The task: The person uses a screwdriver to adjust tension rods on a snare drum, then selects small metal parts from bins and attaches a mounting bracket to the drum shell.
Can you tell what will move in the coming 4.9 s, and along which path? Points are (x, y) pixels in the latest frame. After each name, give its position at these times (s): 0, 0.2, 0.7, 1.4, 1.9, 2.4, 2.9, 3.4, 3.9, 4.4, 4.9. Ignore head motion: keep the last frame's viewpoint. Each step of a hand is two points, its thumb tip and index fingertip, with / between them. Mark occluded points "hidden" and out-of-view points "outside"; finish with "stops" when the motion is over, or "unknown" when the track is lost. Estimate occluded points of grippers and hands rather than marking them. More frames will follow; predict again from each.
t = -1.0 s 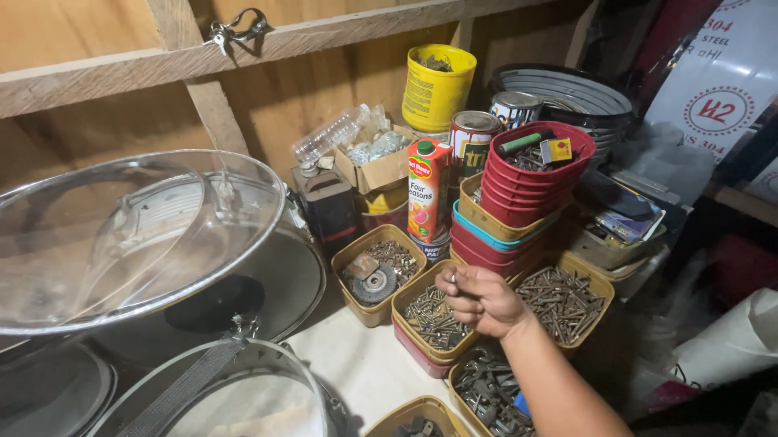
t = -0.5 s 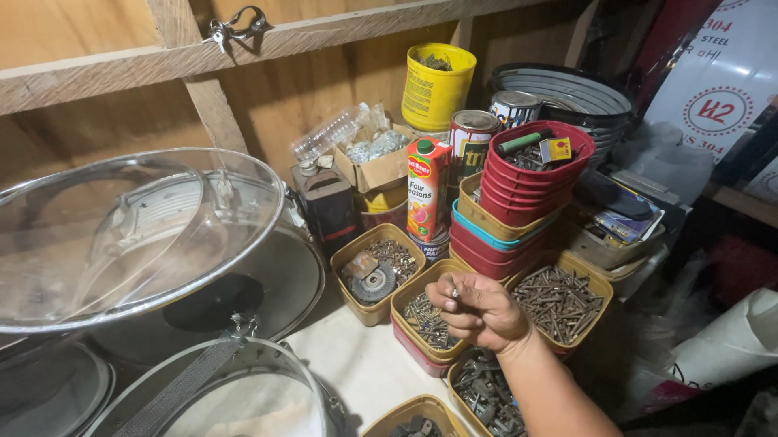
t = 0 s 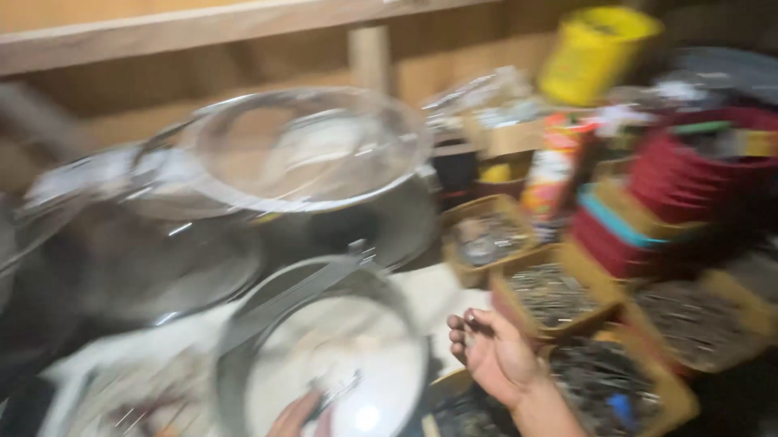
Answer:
small chrome mounting bracket: hidden (325, 393) outside outside outside outside outside outside outside stops
small silver screws: (468, 323) (400, 356) (288, 433) outside hidden hidden hidden outside outside outside outside
right hand: (474, 314)/(471, 322) (404, 349)/(402, 351) (287, 429)/(288, 406) outside outside outside outside outside outside outside outside

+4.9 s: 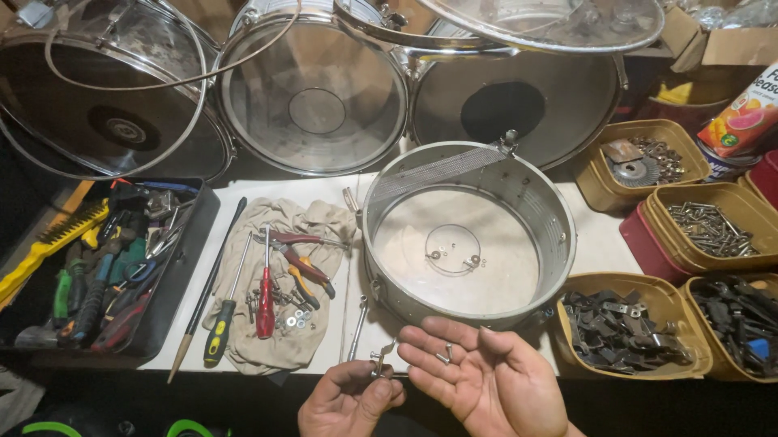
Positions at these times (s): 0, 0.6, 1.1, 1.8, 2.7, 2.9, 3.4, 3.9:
small chrome mounting bracket: (381, 362) (379, 362) (378, 363) (405, 374) (408, 358) (411, 362) stops
small silver screws: (445, 356) (451, 358) (454, 362) (471, 355) (459, 349) (466, 343) (474, 358) (469, 364)
left hand: (388, 381)/(377, 369) (387, 382)/(375, 369) (386, 381)/(375, 370) (417, 391)/(397, 375) (402, 374)/(402, 364) (405, 375)/(404, 367) stops
right hand: (484, 333)/(428, 325) (482, 336)/(428, 328) (480, 351)/(430, 328) (468, 362)/(445, 325) (465, 343)/(454, 323) (473, 337)/(466, 326) (483, 344)/(473, 345) (475, 359)/(466, 351)

